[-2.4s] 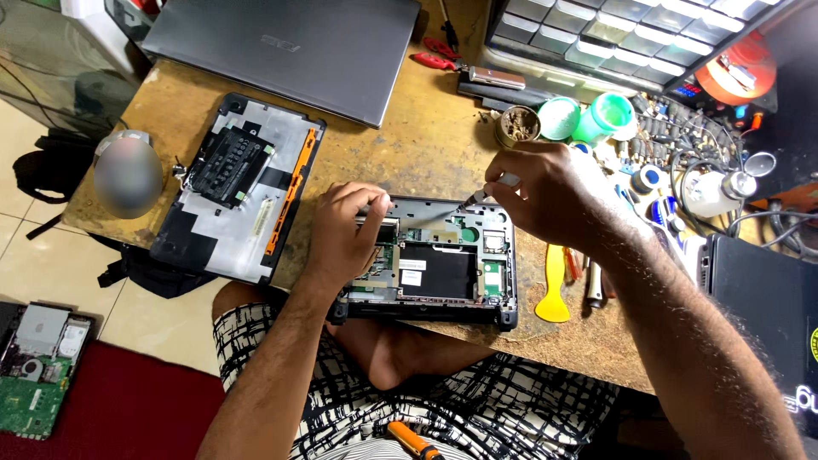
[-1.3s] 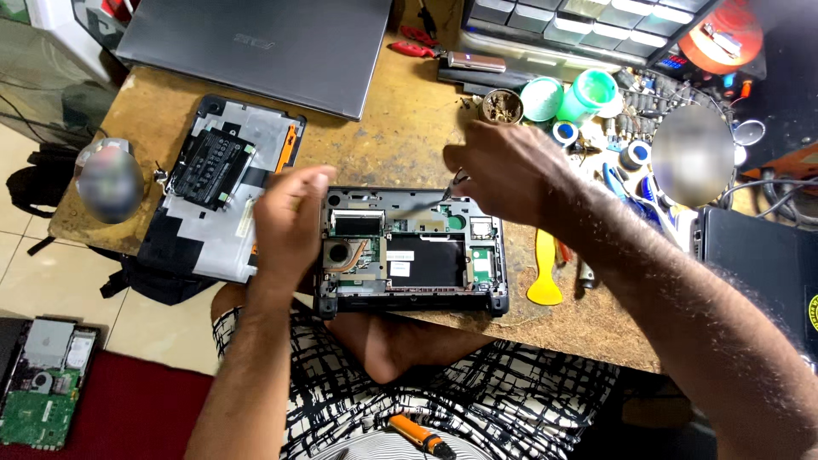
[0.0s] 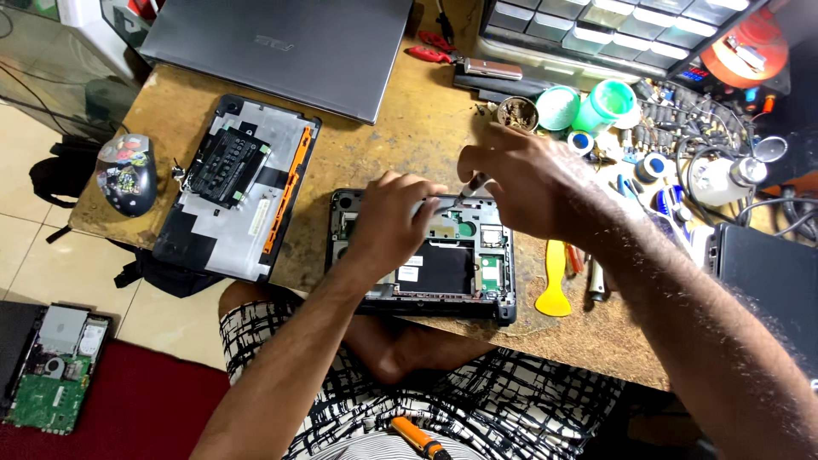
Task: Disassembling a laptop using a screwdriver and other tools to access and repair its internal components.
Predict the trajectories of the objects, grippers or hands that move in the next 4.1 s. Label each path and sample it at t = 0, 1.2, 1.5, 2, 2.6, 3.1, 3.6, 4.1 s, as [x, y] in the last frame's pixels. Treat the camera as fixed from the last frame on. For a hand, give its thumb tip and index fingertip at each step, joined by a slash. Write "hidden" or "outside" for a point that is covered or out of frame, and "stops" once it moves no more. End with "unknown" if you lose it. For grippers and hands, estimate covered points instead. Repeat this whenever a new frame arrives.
silver precision screwdriver: [476, 184] [532, 189] [528, 195] [523, 190] [526, 189] [534, 179] stops
left hand: [436, 201]/[443, 191] [435, 241]/[435, 247] [437, 248]/[436, 253] [435, 245]/[436, 246] [285, 193]/[278, 190] [261, 191]/[266, 174] [425, 231]/[428, 211] [471, 233]/[477, 216]
right hand: [482, 186]/[461, 164] [531, 190]/[536, 186] [531, 190]/[540, 189] [522, 177]/[532, 175] [534, 177]/[521, 164] [540, 190]/[519, 162] [543, 189]/[520, 160] [534, 187]/[526, 176]

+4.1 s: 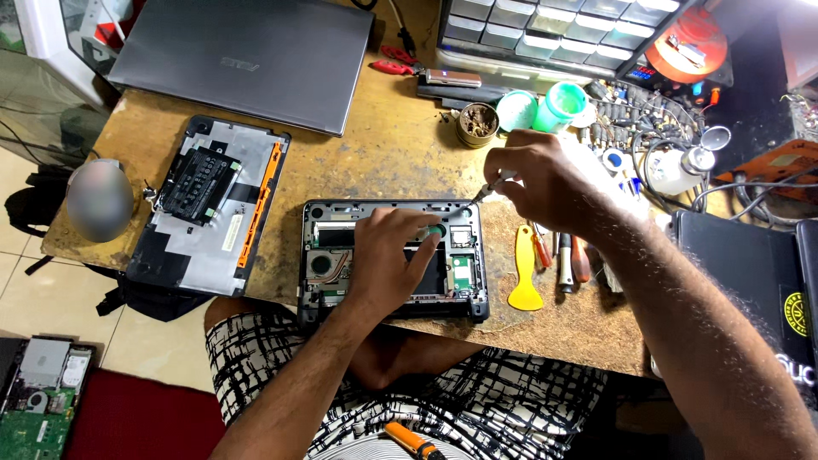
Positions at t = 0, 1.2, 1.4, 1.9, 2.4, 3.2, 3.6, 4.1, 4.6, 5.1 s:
silver precision screwdriver: [495, 184] [491, 226] [488, 227] [465, 231] [466, 227] [485, 225] [527, 217] [516, 277] [509, 272] [504, 277]
left hand: [435, 233]/[441, 217] [232, 202]/[231, 203] [232, 205]/[231, 207] [233, 200]/[231, 200] [233, 197]/[232, 188] [451, 248]/[446, 233] [404, 220]/[404, 229] [242, 206]/[237, 201] [264, 198]/[272, 190] [453, 241]/[457, 237]
right hand: [495, 186]/[485, 176] [484, 227]/[486, 227] [480, 228]/[484, 231] [478, 243]/[465, 236] [492, 227]/[457, 224] [479, 231]/[477, 225] [521, 228]/[530, 222] [516, 296]/[506, 273] [507, 284]/[503, 252] [501, 276]/[486, 255]

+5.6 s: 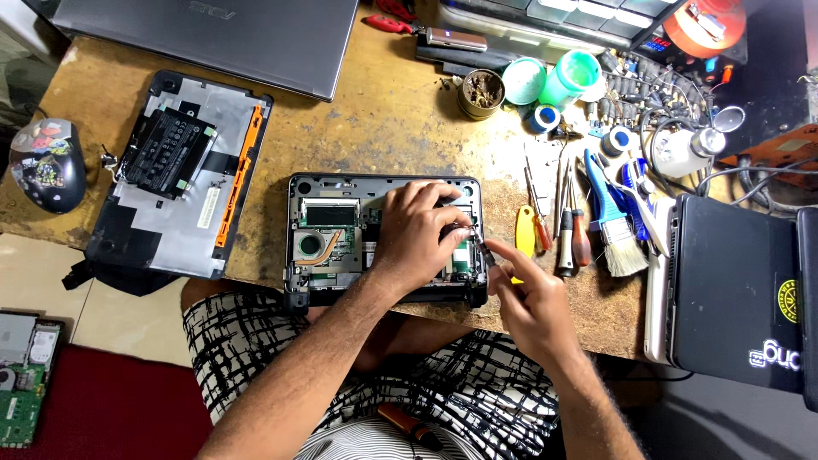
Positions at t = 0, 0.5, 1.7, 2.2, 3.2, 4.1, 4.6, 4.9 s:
silver precision screwdriver: [493, 266] [538, 247] [520, 213] [518, 210] [484, 206] [488, 209] [503, 203] [531, 192]
left hand: [465, 230]/[465, 225] [473, 235]/[465, 235] [464, 249]/[465, 246] [464, 247]/[464, 227] [473, 242]/[465, 239] [470, 253]/[463, 245] [466, 246]/[463, 228] [465, 239]/[460, 223]
right hand: [503, 278]/[490, 245] [536, 265]/[535, 241] [523, 209]/[526, 207] [519, 208]/[518, 208] [486, 200]/[484, 204] [489, 212]/[489, 205] [500, 211]/[500, 203] [527, 197]/[531, 194]

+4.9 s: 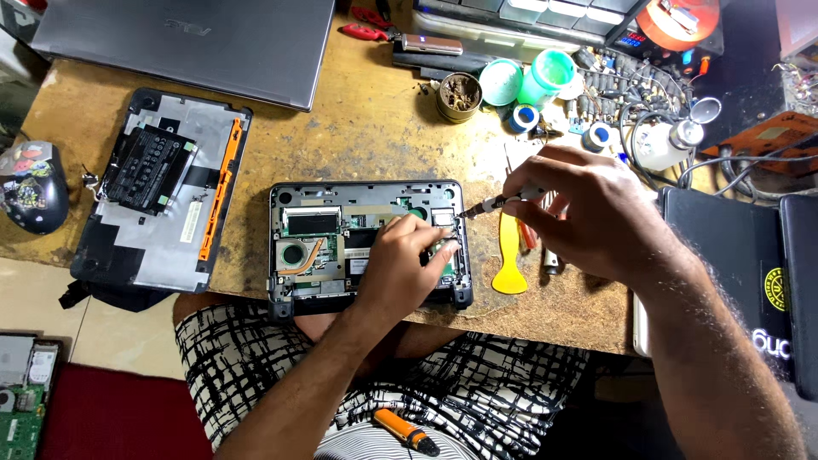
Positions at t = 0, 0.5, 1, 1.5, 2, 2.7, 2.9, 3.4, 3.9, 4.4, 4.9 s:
small black HP netbook: [371, 248] [371, 248] [371, 248] [371, 248] [371, 248] [371, 248] [371, 248] [371, 248] [366, 250] [364, 248] [359, 230]
silver precision screwdriver: [511, 198] [541, 186] [463, 232] [439, 220] [442, 216] [417, 209] [413, 197] [436, 197] [471, 230] [453, 234] [486, 210]
small wireless card with white label: [444, 217] [444, 217] [444, 217] [444, 217] [435, 215] [190, 175] [186, 150] stops
left hand: [453, 245]/[448, 230] [365, 202]/[366, 219] [188, 205]/[181, 198] [185, 219]/[195, 213] [303, 248]/[307, 241] [182, 175]/[183, 157] [186, 155]/[178, 141] [202, 168]/[201, 160] [234, 243]/[235, 212] [260, 241]/[249, 222] [244, 237]/[222, 200]
right hand: [508, 203]/[512, 200] [513, 201]/[527, 184] [424, 235]/[463, 240] [413, 227]/[445, 232] [416, 223]/[440, 224] [406, 235]/[402, 203] [395, 230]/[405, 168] [432, 217]/[438, 180] [454, 245]/[458, 225] [434, 248]/[438, 240] [456, 221]/[454, 215]

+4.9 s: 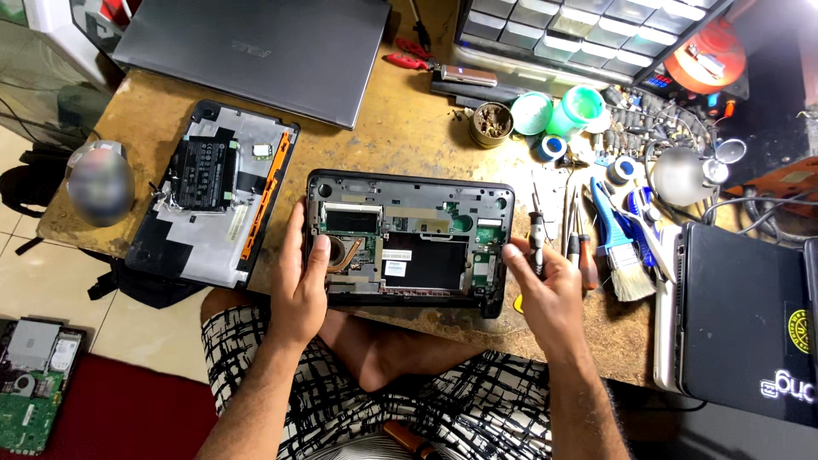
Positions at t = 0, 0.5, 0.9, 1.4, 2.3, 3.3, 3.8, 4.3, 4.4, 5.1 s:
small black HP netbook: [405, 243] [418, 197] [417, 192] [408, 200] [402, 236] [405, 229] [402, 227] [398, 226] [399, 226] [404, 230]
silver precision screwdriver: [537, 240] [565, 191] [556, 191] [549, 150] [535, 99] [548, 159] [521, 209] stops
left hand: [321, 237]/[298, 199] [308, 181]/[307, 161] [305, 158]/[314, 159] [328, 170]/[305, 153] [326, 341]/[289, 281] [370, 344]/[338, 300] [366, 288]/[340, 238] [352, 238]/[330, 200] stops
right hand: [508, 247]/[504, 241] [542, 197]/[529, 212] [535, 203]/[521, 219] [512, 196]/[519, 189] [503, 108]/[510, 121] [541, 169]/[540, 141] [522, 213]/[534, 182] [613, 263]/[616, 255] [607, 262]/[605, 257] [544, 211]/[554, 213]

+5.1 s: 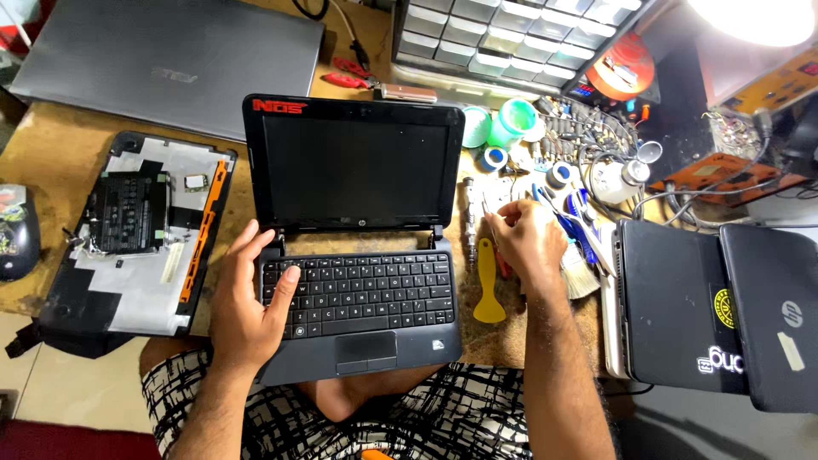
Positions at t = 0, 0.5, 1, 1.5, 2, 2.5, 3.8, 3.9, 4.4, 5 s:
thin metal pry blade: hidden [492, 194] [503, 194] [505, 193] [508, 189] [398, 243] [296, 252] [296, 253] [398, 253] [428, 247]
left hand: [295, 268]/[272, 232] [295, 269]/[274, 232] [295, 268]/[275, 233] [292, 271]/[276, 236] [287, 271]/[273, 236] [256, 265]/[262, 235] [260, 265]/[270, 236] [265, 262]/[280, 245] [287, 266]/[285, 266] [286, 264]/[285, 265]
right hand: [490, 219]/[500, 220] [486, 216]/[498, 204] [497, 213]/[502, 207] [506, 207]/[506, 201] [499, 204]/[507, 198] [398, 252]/[387, 236] [303, 249]/[300, 253] [304, 250]/[303, 254] [404, 249]/[401, 256] [435, 246]/[432, 252]

